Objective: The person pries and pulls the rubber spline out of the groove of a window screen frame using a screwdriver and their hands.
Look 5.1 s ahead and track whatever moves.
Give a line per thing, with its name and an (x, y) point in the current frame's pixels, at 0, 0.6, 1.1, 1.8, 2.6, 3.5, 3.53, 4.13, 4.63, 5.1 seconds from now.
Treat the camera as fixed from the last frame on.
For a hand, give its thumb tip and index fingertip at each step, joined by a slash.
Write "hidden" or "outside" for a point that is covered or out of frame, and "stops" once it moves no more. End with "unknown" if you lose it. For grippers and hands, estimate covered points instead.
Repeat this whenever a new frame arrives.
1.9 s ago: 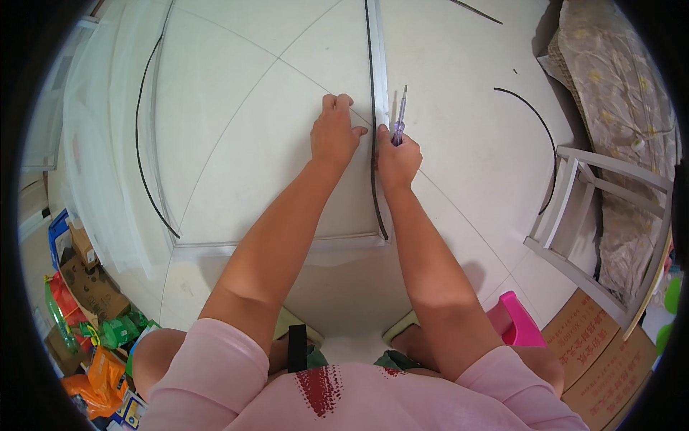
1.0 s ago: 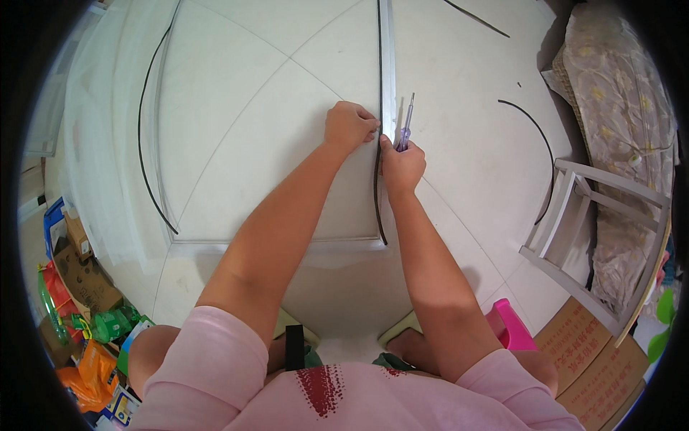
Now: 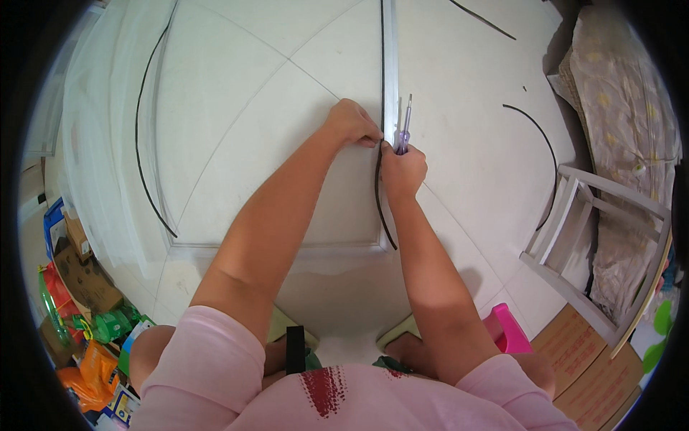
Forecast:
left hand: (379, 135)/(371, 133) (380, 140)/(373, 139) (382, 131)/(377, 133) (382, 130)/(376, 133) (378, 129)/(372, 131) (381, 152)/(376, 155) (381, 151)/(376, 155) (384, 152)/(374, 157) (380, 145)/(374, 148) (381, 145)/(375, 147)

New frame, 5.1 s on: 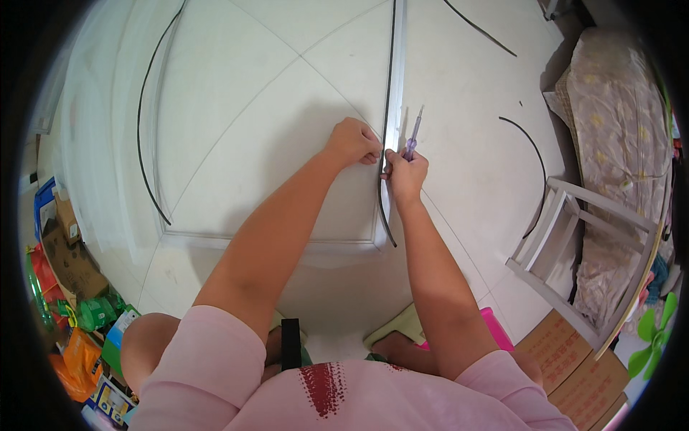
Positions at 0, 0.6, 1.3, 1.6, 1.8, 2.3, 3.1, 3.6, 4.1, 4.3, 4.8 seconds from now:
purple-handled screwdriver: (413, 137) (413, 137) (412, 135) (414, 134) (412, 135) (410, 135) (438, 154) (418, 186) (407, 185) stops
left hand: (382, 147)/(376, 148) (375, 151)/(368, 150) (382, 154)/(370, 154) (375, 156)/(366, 156) (376, 157)/(369, 158) (371, 160)/(364, 160) (364, 236)/(382, 213) (366, 240)/(376, 233) (364, 236)/(376, 226) (362, 237)/(373, 230) (360, 242)/(364, 241)
right hand: (388, 150)/(392, 160) (388, 150)/(392, 161) (387, 148)/(391, 161) (389, 147)/(392, 160) (388, 148)/(390, 161) (387, 147)/(389, 161) (416, 162)/(416, 173) (397, 196)/(400, 201) (390, 197)/(393, 205) (390, 197)/(394, 206) (382, 201)/(395, 211)

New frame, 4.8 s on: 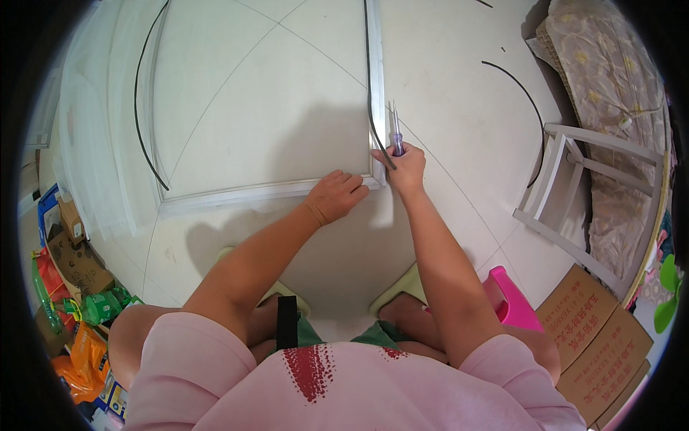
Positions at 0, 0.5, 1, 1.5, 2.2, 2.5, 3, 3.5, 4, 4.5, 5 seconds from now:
purple-handled screwdriver: (397, 133) (406, 136) (397, 124) (397, 124) (396, 127) (397, 126) (412, 111) (406, 113) (403, 115) (390, 102) (393, 105)
left hand: (355, 195)/(359, 193) (354, 196)/(365, 188) (354, 196)/(368, 188) (353, 176)/(356, 162) (356, 123)/(343, 113) (352, 117)/(344, 116) (351, 115)/(344, 116) (353, 114)/(346, 116) (353, 117)/(345, 117) (358, 113)/(346, 116) (351, 110)/(343, 116)
right hand: (373, 151)/(389, 160) (379, 153)/(396, 160) (370, 133)/(381, 146) (374, 130)/(378, 144) (374, 130)/(380, 147) (375, 129)/(381, 147) (388, 118)/(389, 125) (388, 123)/(388, 128) (383, 126)/(385, 130) (377, 120)/(377, 123) (375, 120)/(374, 119)

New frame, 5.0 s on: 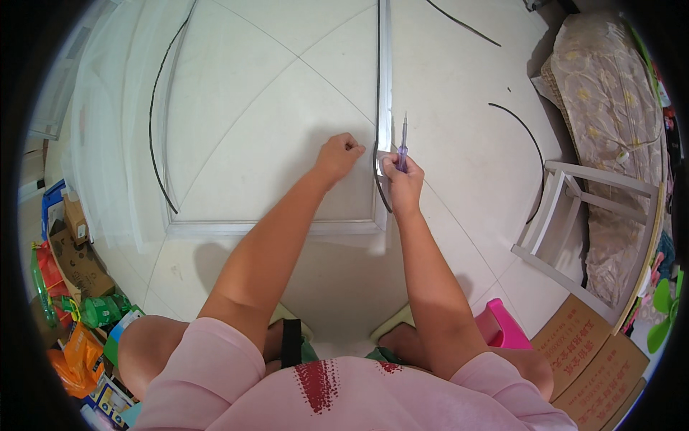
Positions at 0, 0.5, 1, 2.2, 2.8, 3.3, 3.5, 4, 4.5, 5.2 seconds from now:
purple-handled screwdriver: (403, 147) (403, 144) (399, 140) (405, 146) (405, 147) (399, 148) (401, 148) (398, 147) (410, 128) (393, 119)
left hand: (362, 149)/(355, 154) (380, 161)/(363, 163) (370, 152)/(361, 159) (363, 159)/(351, 156) (356, 158)/(347, 155) (354, 160)/(347, 157) (356, 162)/(352, 148) (374, 156)/(385, 135) (372, 165)/(382, 149) (369, 171)/(377, 164)
right hand: (385, 161)/(384, 160) (386, 165)/(382, 156) (383, 155)/(381, 153) (383, 155)/(389, 167) (381, 158)/(391, 169) (383, 161)/(387, 169) (384, 161)/(388, 169) (383, 162)/(390, 170) (393, 141)/(394, 149) (378, 134)/(385, 137)

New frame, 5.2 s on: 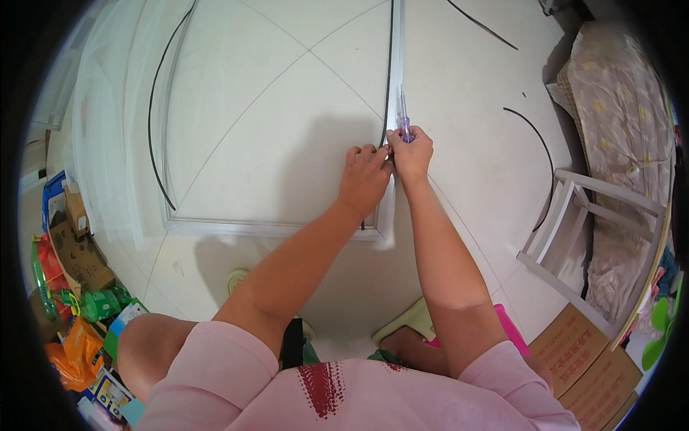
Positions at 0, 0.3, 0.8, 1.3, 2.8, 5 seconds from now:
left hand: (378, 172)/(387, 165) (375, 142)/(375, 139) (381, 129)/(378, 130) (382, 131)/(376, 132) (379, 137)/(371, 139) (383, 152)/(374, 149)

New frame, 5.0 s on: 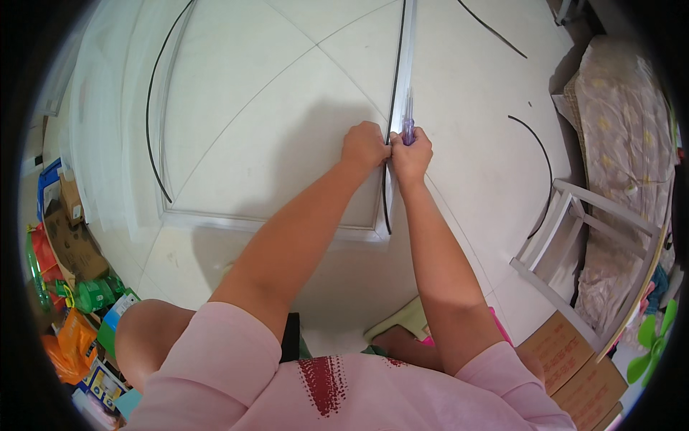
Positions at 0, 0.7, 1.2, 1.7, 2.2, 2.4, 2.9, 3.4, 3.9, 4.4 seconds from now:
left hand: (386, 153)/(377, 150) (380, 155)/(371, 154) (383, 161)/(375, 158) (382, 161)/(369, 160) (378, 167)/(369, 165) (381, 167)/(373, 162) (381, 159)/(370, 160) (384, 160)/(374, 159) (382, 160)/(372, 160) (380, 170)/(371, 172)

